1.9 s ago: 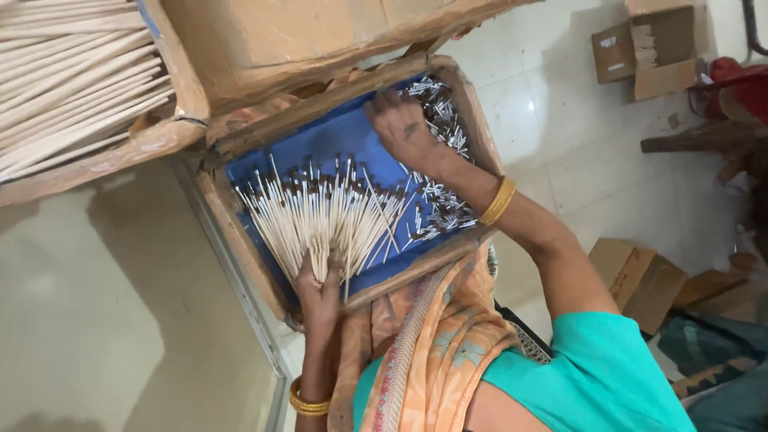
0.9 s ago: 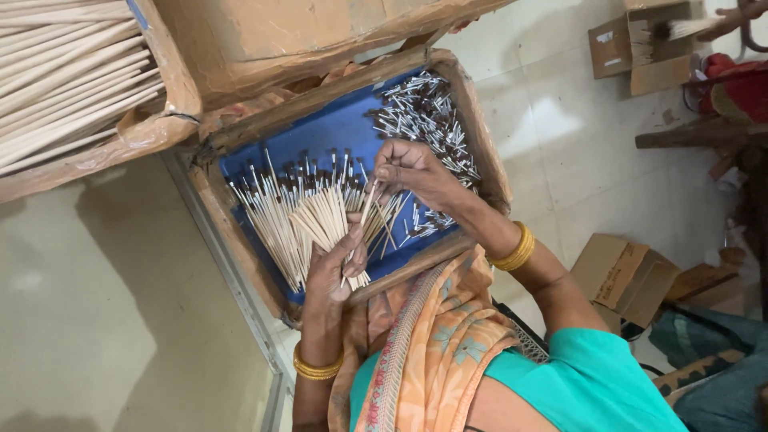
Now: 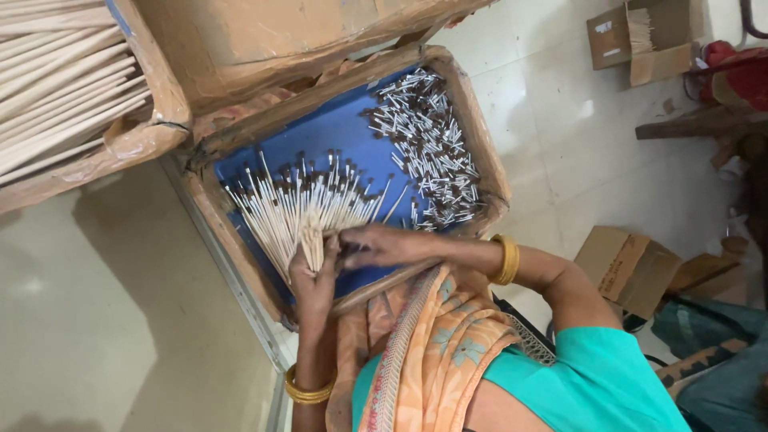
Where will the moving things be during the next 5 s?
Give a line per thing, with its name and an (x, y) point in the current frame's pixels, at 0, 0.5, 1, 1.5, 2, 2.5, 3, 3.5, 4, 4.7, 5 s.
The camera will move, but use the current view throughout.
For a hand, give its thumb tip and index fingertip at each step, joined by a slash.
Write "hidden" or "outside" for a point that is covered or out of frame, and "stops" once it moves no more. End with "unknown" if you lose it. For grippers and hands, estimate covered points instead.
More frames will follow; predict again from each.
bundle of wooden brush handles: (312, 240) (310, 243) (321, 233) (358, 243) (308, 241) (324, 234) (324, 256) (316, 240) (327, 249) (309, 254) (317, 234)
brush head with metal ferrule: hidden hidden (371, 178) (370, 193) hidden hidden hidden hidden hidden hidden hidden
brush head with metal ferrule: hidden hidden hidden hidden hidden (361, 156) (355, 152) (360, 194) (366, 200) hidden hidden
left hand: (332, 243)/(332, 238) (328, 243)/(331, 229) (352, 231)/(349, 217) (355, 247)/(351, 230) (335, 239)/(326, 223) (352, 234)/(355, 221) (338, 258)/(335, 242) (344, 246)/(347, 234) (359, 244)/(353, 232) (325, 253)/(331, 246) (346, 235)/(350, 223)
right hand: (349, 256)/(338, 240) (374, 135)/(368, 123) (376, 165)/(375, 170) (371, 183)/(373, 189) (373, 136)/(365, 128) (375, 171)/(375, 175) (371, 163)/(361, 150) (364, 183)/(364, 186) (367, 196)/(370, 196) (379, 129)/(365, 121) (375, 144)/(373, 140)

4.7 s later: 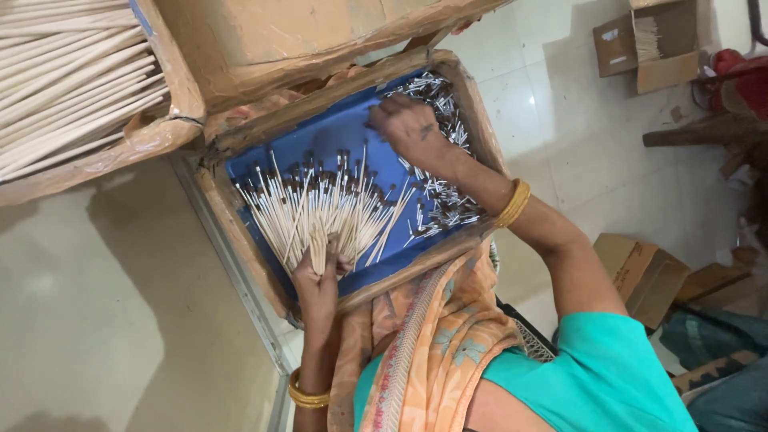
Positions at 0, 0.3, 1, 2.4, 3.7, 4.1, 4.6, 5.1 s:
bundle of wooden brush handles: (318, 250) (326, 230) (361, 239) (337, 247) (356, 246) (323, 243) (331, 223) (322, 223)
left hand: (333, 249)/(339, 243) (355, 231)/(358, 220) (359, 243)/(357, 224) (344, 249)/(344, 242) (353, 254)/(349, 235) (340, 245)/(346, 248) (361, 226)/(356, 210) (351, 226)/(356, 212)
right hand: (389, 129)/(375, 120) (384, 143)/(383, 139) (378, 179)/(382, 183) (383, 164)/(375, 160) (381, 170)/(381, 174) (390, 131)/(375, 108) (386, 126)/(378, 119) (365, 147)/(367, 149)

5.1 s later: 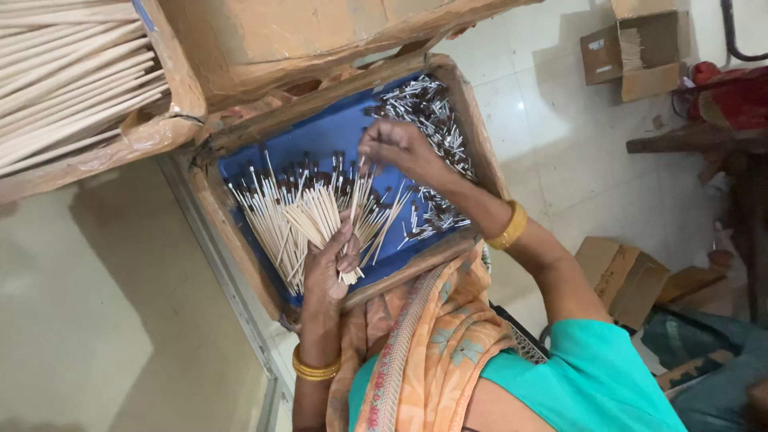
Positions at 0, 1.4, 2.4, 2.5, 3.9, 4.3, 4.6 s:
bundle of wooden brush handles: (320, 222) (320, 232) (319, 245) (316, 238) (325, 229) (331, 228) (334, 229)
brush head with metal ferrule: hidden hidden hidden hidden (377, 158) (376, 173) (386, 189)
left hand: (349, 226)/(354, 212) (350, 239)/(351, 223) (334, 248)/(322, 230) (343, 240)/(336, 229) (349, 234)/(353, 219) (366, 234)/(363, 218) (368, 240)/(366, 225)
right hand: (364, 147)/(366, 149) (368, 172)/(367, 175) (397, 144)/(382, 130) (389, 135)/(381, 124) (378, 146)/(379, 142) (385, 168)/(383, 173) (387, 184)/(389, 185)

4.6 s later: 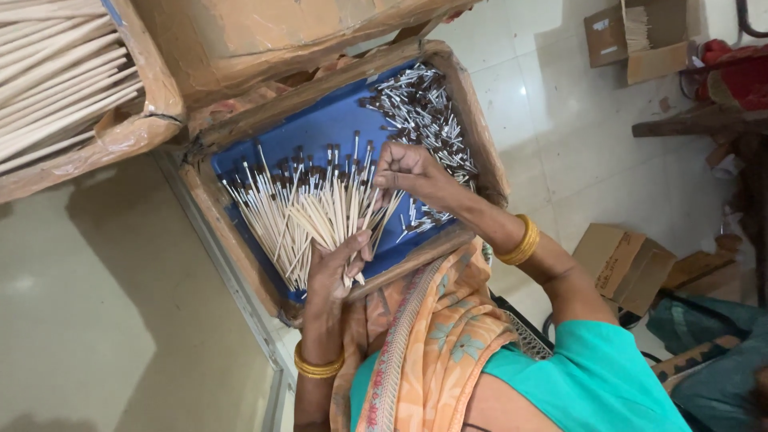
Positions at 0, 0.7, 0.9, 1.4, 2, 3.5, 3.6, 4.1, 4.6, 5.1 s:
bundle of wooden brush handles: (329, 224) (325, 230) (360, 240) (329, 232) (308, 229) (353, 238) (318, 240) (295, 255) (321, 217) (327, 222)
thin wooden brush handle: (368, 216) (366, 221) (366, 206) (367, 210) (360, 238) hidden hidden hidden hidden hidden
left hand: (364, 235)/(361, 220) (361, 236)/(365, 221) (363, 225)/(357, 213) (367, 227)/(365, 215) (333, 236)/(339, 222) (345, 239)/(340, 213) (326, 244)/(323, 219) (321, 258)/(325, 250) (354, 222)/(349, 207) (356, 230)/(358, 218)
right hand: (381, 178)/(383, 179) (373, 191)/(377, 189) (369, 176)/(380, 179) (369, 184)/(375, 181) (368, 176)/(375, 176) (346, 183)/(357, 185) (347, 182)/(354, 182) (348, 131)/(345, 119) (380, 148)/(379, 149) (376, 174)/(381, 175)

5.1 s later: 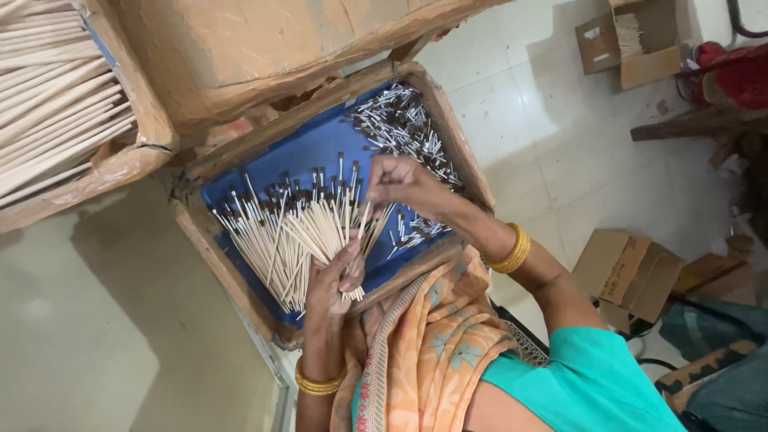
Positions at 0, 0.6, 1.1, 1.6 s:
bundle of wooden brush handles: (324, 238) (312, 249) (314, 234) (329, 226)
left hand: (353, 244)/(354, 232) (321, 259)/(314, 244) (336, 234)/(336, 226) (354, 224)/(358, 210)
right hand: (369, 189)/(374, 190) (361, 139)/(362, 129) (376, 134)/(378, 125) (379, 153)/(379, 154)

